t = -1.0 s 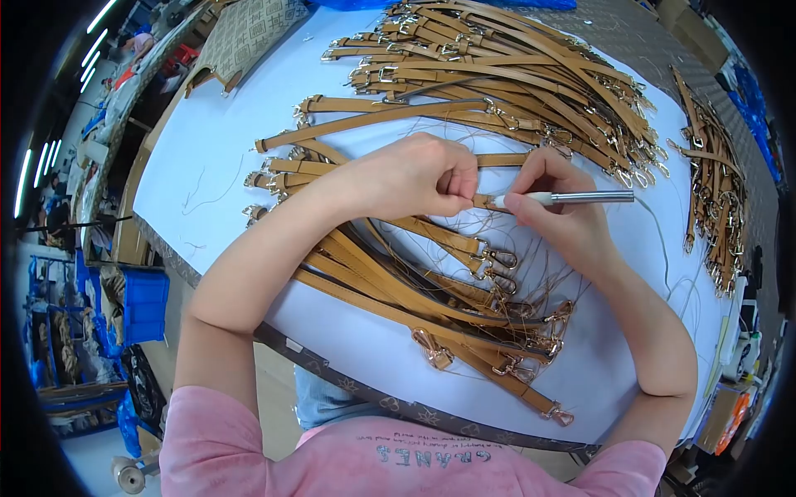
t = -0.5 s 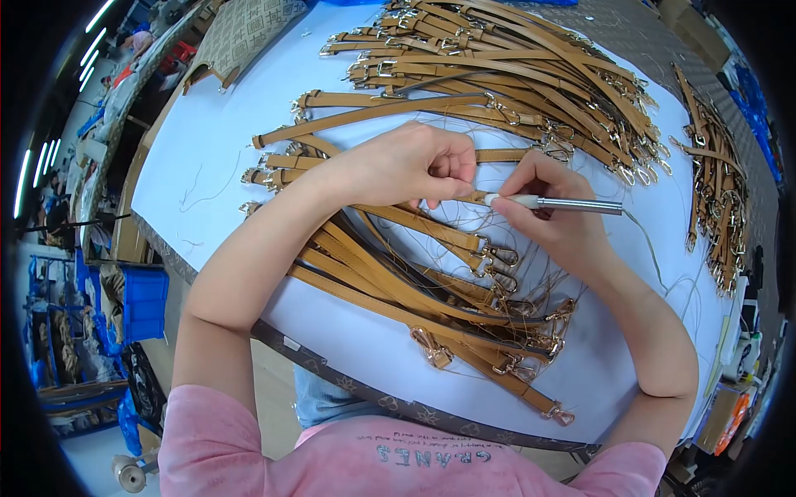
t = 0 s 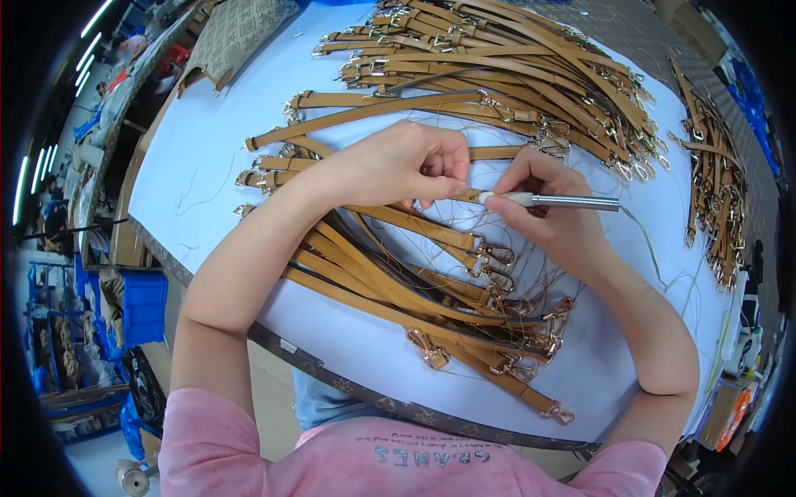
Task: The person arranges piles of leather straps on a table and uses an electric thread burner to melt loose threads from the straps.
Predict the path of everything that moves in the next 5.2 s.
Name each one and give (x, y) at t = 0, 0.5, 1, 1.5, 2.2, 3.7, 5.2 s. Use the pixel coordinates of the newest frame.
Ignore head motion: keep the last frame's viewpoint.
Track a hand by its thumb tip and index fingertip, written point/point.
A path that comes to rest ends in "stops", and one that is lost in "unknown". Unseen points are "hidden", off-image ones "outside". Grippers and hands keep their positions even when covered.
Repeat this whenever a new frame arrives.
white and silver thread burner pen: (550, 201) (566, 192) (561, 193) (583, 179) (586, 180) (581, 172) (604, 178)
tan leather strap with metal clasps: (468, 195) (484, 199) (485, 199) (479, 193) (479, 203) (479, 202) (473, 145)
left hand: (466, 196)/(452, 187) (471, 198)/(472, 187) (472, 197)/(471, 186) (456, 192)/(464, 176) (465, 209)/(463, 194) (486, 188)/(482, 178) (451, 159)/(457, 131)
right hand: (491, 204)/(510, 200) (511, 200)/(529, 195) (507, 200)/(527, 196) (526, 177)/(541, 177) (533, 171)/(545, 174) (532, 167)/(545, 170) (552, 155)/(564, 155)

